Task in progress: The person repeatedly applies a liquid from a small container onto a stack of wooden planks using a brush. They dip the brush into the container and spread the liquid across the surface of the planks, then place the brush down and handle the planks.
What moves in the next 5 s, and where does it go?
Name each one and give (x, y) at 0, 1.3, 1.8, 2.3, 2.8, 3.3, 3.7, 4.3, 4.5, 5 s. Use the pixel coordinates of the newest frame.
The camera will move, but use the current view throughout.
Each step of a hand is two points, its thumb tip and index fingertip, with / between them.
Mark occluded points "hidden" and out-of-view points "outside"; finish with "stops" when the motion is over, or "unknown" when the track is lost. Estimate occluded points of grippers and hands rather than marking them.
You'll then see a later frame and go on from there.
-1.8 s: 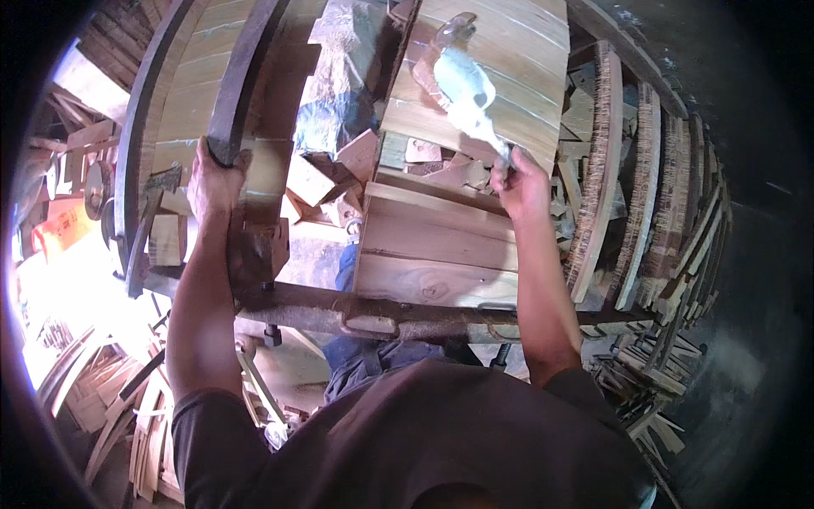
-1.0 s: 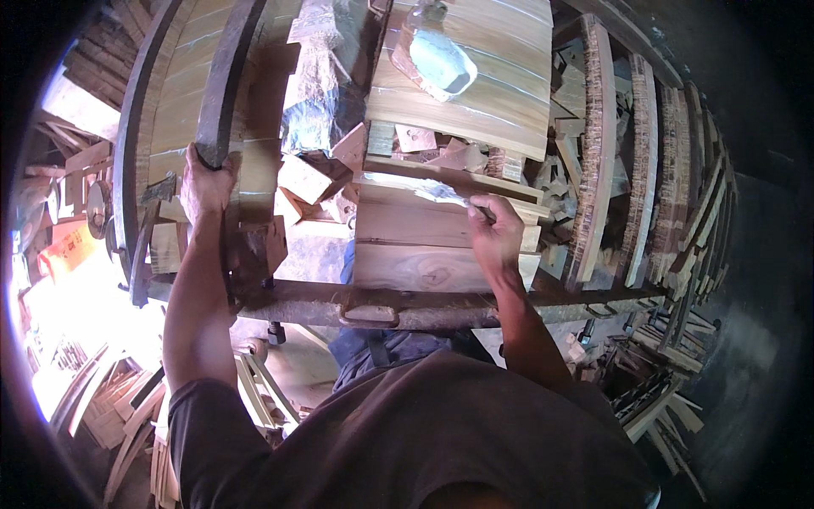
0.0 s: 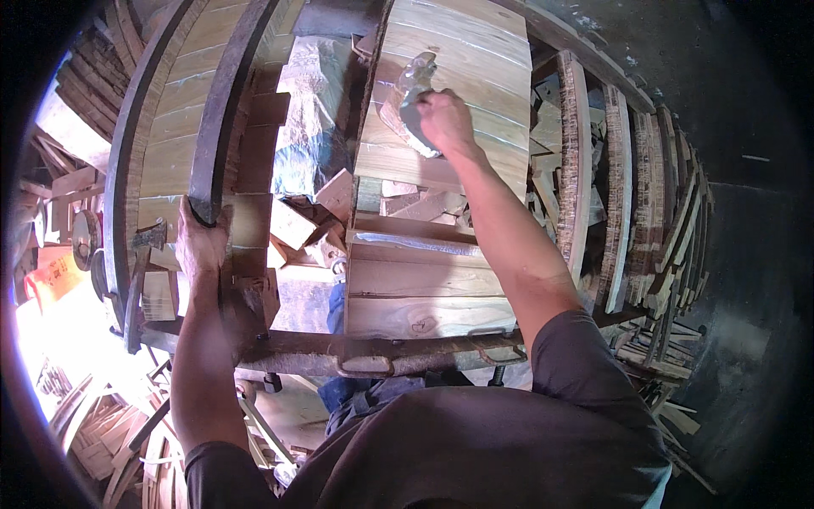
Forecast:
glue brush: (421, 104) (487, 213) (507, 258) (531, 264) (506, 266) (540, 265) (384, 247) (505, 247) (486, 163) (424, 111)
left hand: (226, 209)/(187, 196) (221, 212)/(184, 195) (212, 211)/(181, 193) (210, 213)/(179, 193) (210, 213)/(179, 196) (213, 212)/(180, 193) (218, 211)/(186, 196) (217, 214)/(183, 194) (221, 212)/(184, 194) (224, 213)/(184, 195)
right hand: (425, 110)/(422, 103) (516, 217)/(509, 217) (522, 265)/(523, 260) (544, 275)/(548, 271) (512, 284)/(512, 270) (543, 283)/(547, 272) (408, 270)/(396, 257) (514, 269)/(519, 253) (498, 182)/(502, 167) (426, 111)/(430, 112)

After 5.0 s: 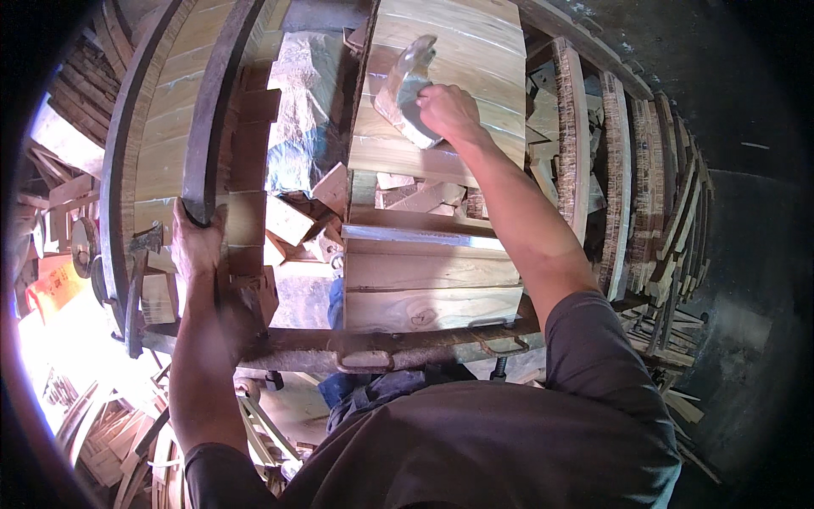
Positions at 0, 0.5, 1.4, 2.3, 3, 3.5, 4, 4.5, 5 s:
glue brush: (418, 102) (443, 120) (484, 248) (493, 258) (518, 244) (404, 217) (412, 256) (470, 260) (321, 245)
right hand: (420, 101)/(424, 103) (453, 109)/(458, 119) (493, 266)/(494, 252) (502, 280)/(511, 264) (535, 252)/(531, 247) (428, 209)/(419, 207) (435, 270)/(429, 259) (485, 275)/(485, 263) (341, 264)/(336, 250)

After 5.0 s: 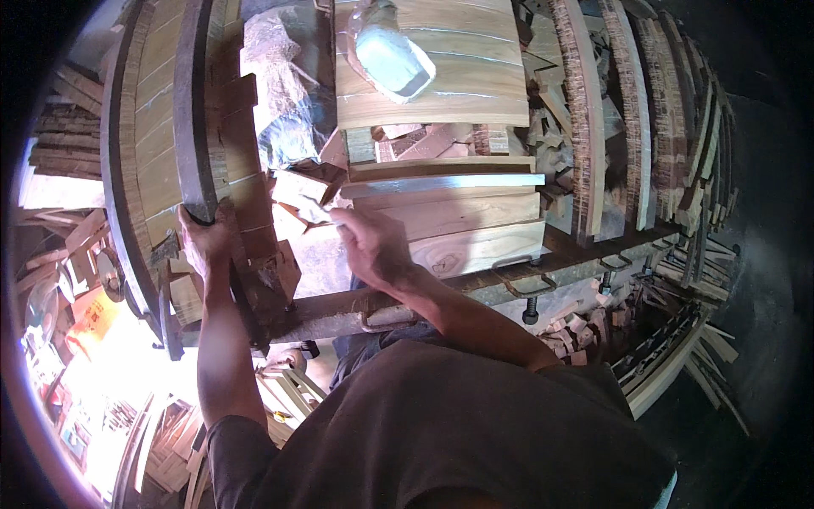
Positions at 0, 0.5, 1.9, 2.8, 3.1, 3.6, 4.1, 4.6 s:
glue brush: (326, 213) (504, 191) (418, 75) stops
light wooden plank: (443, 182) (443, 182) (445, 183) (435, 139) stops
light wooden plank: (440, 165) (440, 165) (440, 165) (440, 165) (440, 165) (440, 165) (446, 174) (445, 196)
left hand: (222, 203)/(184, 203) (228, 204)/(185, 205) (354, 207)/(342, 179) (345, 159)/(332, 147) (341, 169)/(332, 149) (344, 167)/(338, 148) (349, 191)/(319, 174) (344, 209)/(330, 187)
right hand: (346, 228)/(337, 216) (509, 222)/(510, 206) (572, 179)/(569, 186) (507, 152)/(519, 141) (508, 157)/(517, 140) (510, 159)/(520, 137) (526, 173)/(525, 172) (524, 194)/(525, 176)

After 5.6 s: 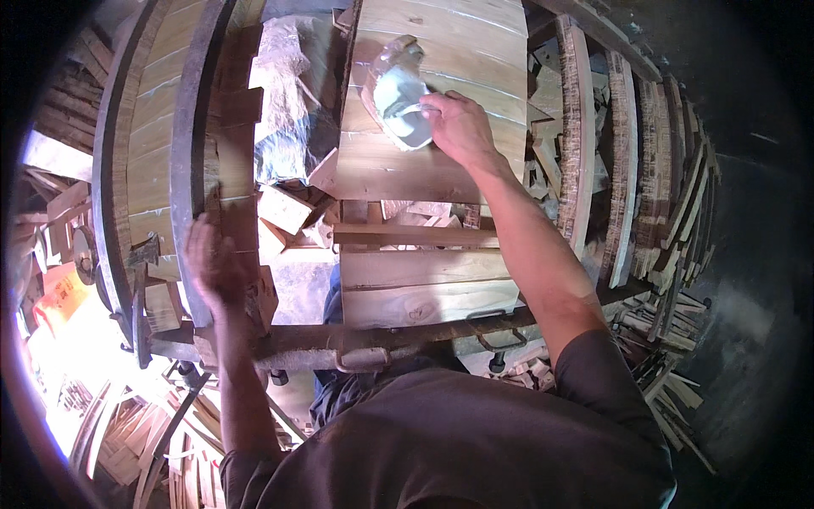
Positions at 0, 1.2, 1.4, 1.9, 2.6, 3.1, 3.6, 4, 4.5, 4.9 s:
glue brush: (417, 108) (442, 129) (446, 135) (376, 220) (451, 230) (514, 233) (524, 244) (516, 234) (453, 229) (351, 215)
light wooden plank: (420, 235) (420, 235) (420, 235) (420, 235) (429, 233) stops
left hand: (229, 239)/(214, 220) (426, 58)/(437, 44) (419, 65)/(410, 15) (278, 266)/(262, 236) (340, 228)/(339, 205) (337, 227)/(336, 208) (337, 224)/(334, 208) (335, 224)/(335, 211) (336, 226)/(338, 209) (345, 231)/(346, 217)
right hand: (429, 113)/(424, 103) (451, 116)/(447, 126) (468, 137)/(458, 142) (405, 221)/(401, 219) (470, 242)/(469, 235) (533, 250)/(534, 243) (533, 267)/(536, 258) (531, 258)/(534, 249) (472, 252)/(471, 240) (376, 236)/(371, 223)

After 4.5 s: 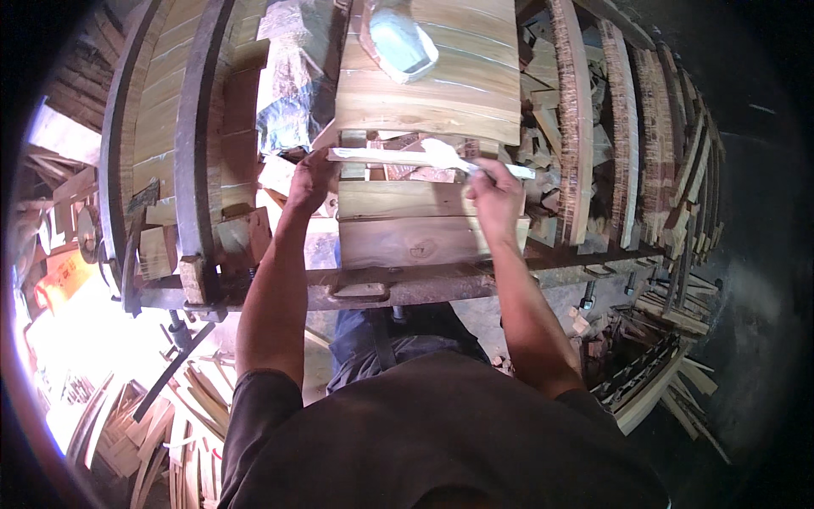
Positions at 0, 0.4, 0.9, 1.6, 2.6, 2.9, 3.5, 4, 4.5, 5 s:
glue brush: (453, 160) (346, 147) (361, 158) (519, 182) (560, 191) (547, 179) (545, 140) (420, 52) stops
left hand: (334, 164)/(337, 150) (344, 169)/(345, 157) (341, 172)/(340, 154) (335, 169)/(336, 151) (332, 169)/(334, 152) (329, 163)/(329, 149) (331, 172)/(331, 155) (339, 173)/(336, 154) (340, 173)/(332, 167) (331, 177)/(312, 163)
right hand: (473, 175)/(470, 162) (372, 152)/(367, 142) (393, 172)/(387, 157) (531, 201)/(534, 192) (565, 206)/(569, 198) (562, 200)/(563, 189) (558, 163)/(562, 153) (539, 119)/(540, 109) (507, 178)/(511, 172) (495, 177)/(503, 173)

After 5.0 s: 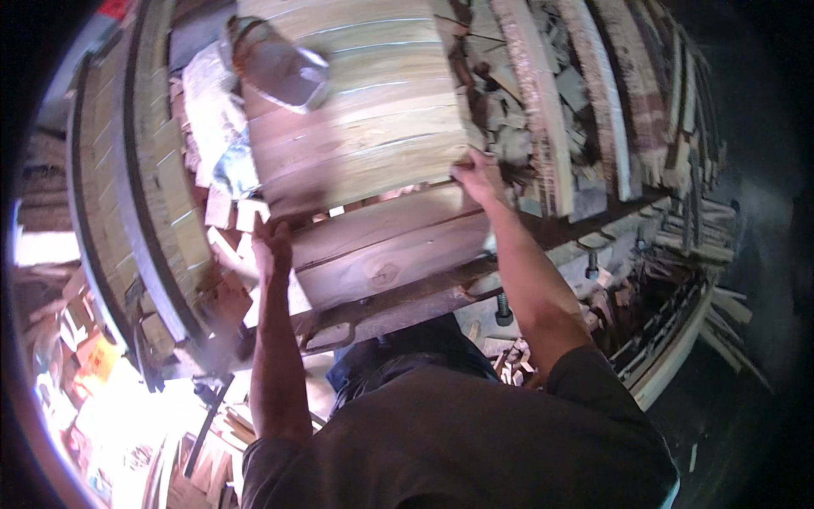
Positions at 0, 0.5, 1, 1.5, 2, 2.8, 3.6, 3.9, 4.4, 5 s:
left hand: (282, 221)/(263, 211) (287, 228)/(264, 214) (280, 232)/(263, 214) (249, 208)/(257, 194) (253, 183)/(271, 166) (254, 157)/(279, 141) (254, 151)/(278, 138) (249, 159)/(276, 144) (268, 167)/(282, 154) (260, 99)/(258, 101)
right hand: (454, 169)/(464, 161) (462, 167)/(464, 149) (454, 174)/(463, 150) (488, 198)/(498, 181) (508, 234)/(515, 219) (510, 262)/(517, 256) (512, 263)/(514, 258) (513, 262)/(517, 257) (510, 261)/(512, 258) (508, 264)/(511, 260)

